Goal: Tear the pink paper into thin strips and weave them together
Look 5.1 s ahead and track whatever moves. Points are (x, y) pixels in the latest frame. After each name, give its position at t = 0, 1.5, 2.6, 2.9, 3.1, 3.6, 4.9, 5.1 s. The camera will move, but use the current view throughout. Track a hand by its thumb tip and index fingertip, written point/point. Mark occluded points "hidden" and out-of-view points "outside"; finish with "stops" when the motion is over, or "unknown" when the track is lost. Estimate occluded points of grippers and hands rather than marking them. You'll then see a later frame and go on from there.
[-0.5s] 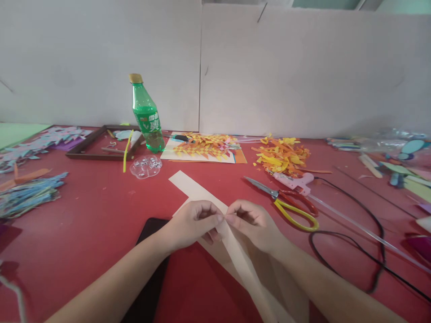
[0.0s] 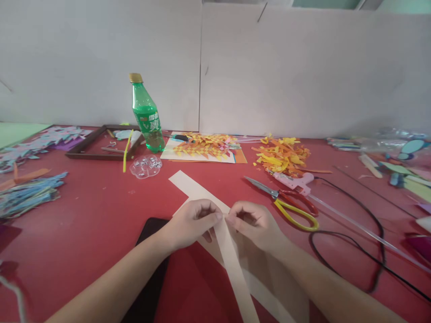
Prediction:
pale pink paper strip: (234, 262) (236, 263) (233, 253) (235, 253) (232, 248) (233, 247) (235, 243) (230, 240)
pale pink paper strip: hidden hidden (228, 249) (230, 249) (226, 246) (228, 245) (229, 240) (223, 239)
left hand: (224, 213)/(222, 222) (222, 209)/(219, 217) (219, 204)/(212, 215) (226, 217)/(222, 226) (223, 214)/(219, 223) (222, 209)/(218, 218) (221, 206)/(216, 219) (227, 219)/(221, 227)
right hand: (228, 216)/(232, 223) (229, 217)/(230, 221) (231, 210)/(241, 220) (232, 209)/(238, 219) (230, 213)/(232, 220) (231, 211)/(231, 218) (231, 208)/(236, 218) (231, 211)/(229, 217)

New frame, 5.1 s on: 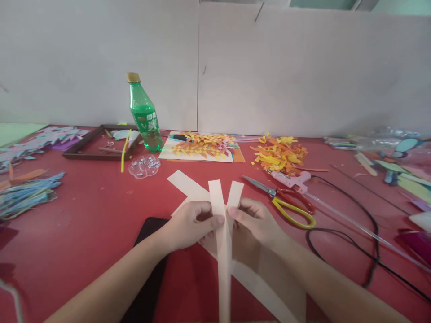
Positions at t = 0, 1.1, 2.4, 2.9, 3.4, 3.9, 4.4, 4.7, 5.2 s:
pale pink paper strip: (228, 239) (231, 228) (231, 233) (232, 224) (229, 229) (233, 220) (234, 224) (234, 216) (233, 216)
pale pink paper strip: (222, 238) (224, 231) (221, 232) (224, 226) (221, 228) (225, 223) (223, 223) (221, 216) (219, 214)
left hand: (225, 217)/(219, 226) (224, 214)/(221, 224) (223, 216)/(220, 224) (223, 211)/(222, 224) (223, 212)/(224, 224) (227, 219)/(230, 227) (224, 218)/(224, 225) (223, 214)/(223, 223) (226, 223)/(224, 233)
right hand: (229, 210)/(227, 216) (229, 208)/(232, 217) (226, 218)/(227, 227) (229, 211)/(233, 222) (226, 219)/(224, 226) (229, 210)/(231, 221) (227, 214)/(229, 222) (229, 210)/(234, 220) (227, 219)/(227, 226)

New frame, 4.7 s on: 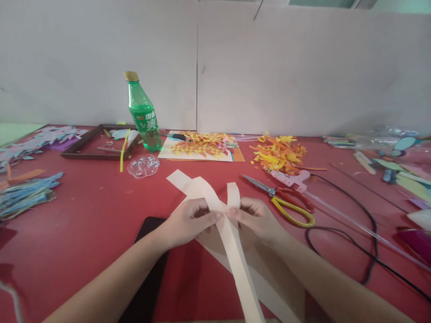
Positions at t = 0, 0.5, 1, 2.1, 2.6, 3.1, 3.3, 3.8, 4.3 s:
pale pink paper strip: (233, 215) (233, 215) (235, 206) (235, 205) (234, 204) (232, 203) (234, 198) (229, 206) (228, 201)
pale pink paper strip: (220, 215) (219, 213) (218, 206) (216, 203) (217, 204) (215, 201) (213, 197) (215, 204) (214, 200)
left hand: (222, 213)/(223, 222) (225, 222)/(224, 232) (221, 211)/(222, 225) (221, 211)/(220, 223) (225, 218)/(222, 228) (221, 213)/(217, 222) (218, 202)/(218, 223) (225, 216)/(224, 226) (223, 214)/(224, 221)
right hand: (228, 209)/(233, 219) (227, 218)/(226, 225) (230, 208)/(234, 219) (231, 207)/(235, 218) (230, 209)/(231, 222) (228, 209)/(232, 219) (229, 205)/(235, 216) (228, 214)/(227, 221) (227, 212)/(232, 221)

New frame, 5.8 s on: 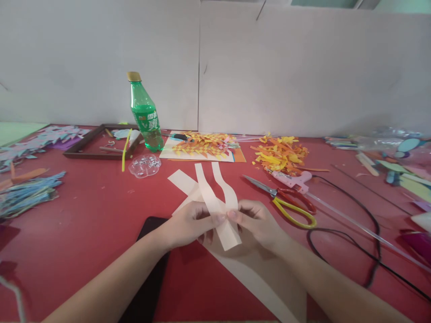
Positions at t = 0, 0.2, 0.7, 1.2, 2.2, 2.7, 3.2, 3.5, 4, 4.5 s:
pale pink paper strip: (231, 197) (230, 196) (229, 196) (230, 191) (233, 187) (236, 184) (237, 182) (233, 197) (221, 202) (223, 183)
pale pink paper strip: (211, 199) (212, 198) (213, 198) (210, 197) (210, 195) (209, 192) (204, 196) (201, 190) stops
left hand: (226, 217)/(221, 232) (230, 225)/(224, 239) (230, 225)/(225, 234) (226, 217)/(222, 230) (228, 218)/(230, 226) (224, 215)/(223, 226) (216, 199)/(205, 226) (220, 207)/(216, 193) (191, 180)/(191, 171) (184, 178)/(173, 168)
right hand: (228, 212)/(236, 224) (230, 211)/(233, 223) (227, 216)/(226, 225) (230, 213)/(231, 221) (225, 218)/(227, 224) (230, 209)/(235, 222) (241, 199)/(243, 219) (236, 215)/(245, 231) (237, 218)/(251, 234) (264, 189)/(273, 202)

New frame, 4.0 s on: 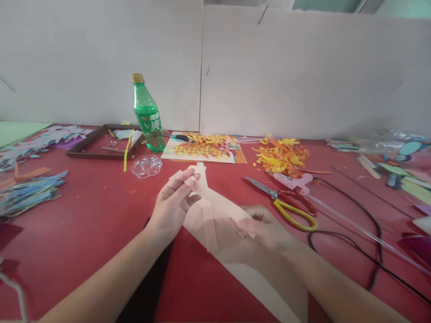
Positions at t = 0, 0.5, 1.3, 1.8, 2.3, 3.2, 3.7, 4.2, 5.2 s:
pale pink paper strip: (222, 203) (225, 184) (229, 206) (233, 208) (275, 223) (274, 223) (275, 224) (273, 220) (269, 212)
left hand: (193, 181)/(193, 172) (186, 179)/(175, 169) (206, 192)/(200, 178) (209, 193)/(211, 191) (216, 204)/(214, 200) (213, 212)/(219, 212) (221, 220)/(222, 208) (220, 213)/(218, 217) (220, 214)/(224, 207)
right hand: (238, 220)/(252, 236) (266, 190)/(274, 204) (252, 192)/(247, 180) (234, 214)/(226, 204) (229, 217)/(227, 216) (226, 220)/(220, 218) (230, 218)/(223, 217) (229, 218)/(223, 217) (225, 215)/(224, 213)

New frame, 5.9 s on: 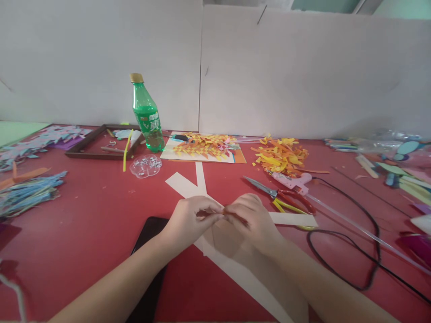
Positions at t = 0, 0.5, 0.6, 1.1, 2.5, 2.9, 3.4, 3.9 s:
pale pink paper strip: (273, 218) (267, 208) (267, 208) (270, 212) (254, 211) (257, 208) stops
left hand: (222, 215)/(224, 214) (217, 214)/(223, 215) (217, 214)/(224, 215) (219, 213)/(224, 213) (226, 218)/(227, 217) (225, 217)/(224, 203) (225, 218)/(224, 217) (223, 215)/(221, 215)
right hand: (226, 213)/(224, 215) (228, 213)/(224, 214) (227, 212)/(224, 215) (228, 212)/(224, 214) (229, 217)/(230, 220) (230, 214)/(238, 229) (230, 211)/(234, 225) (231, 212)/(232, 221)

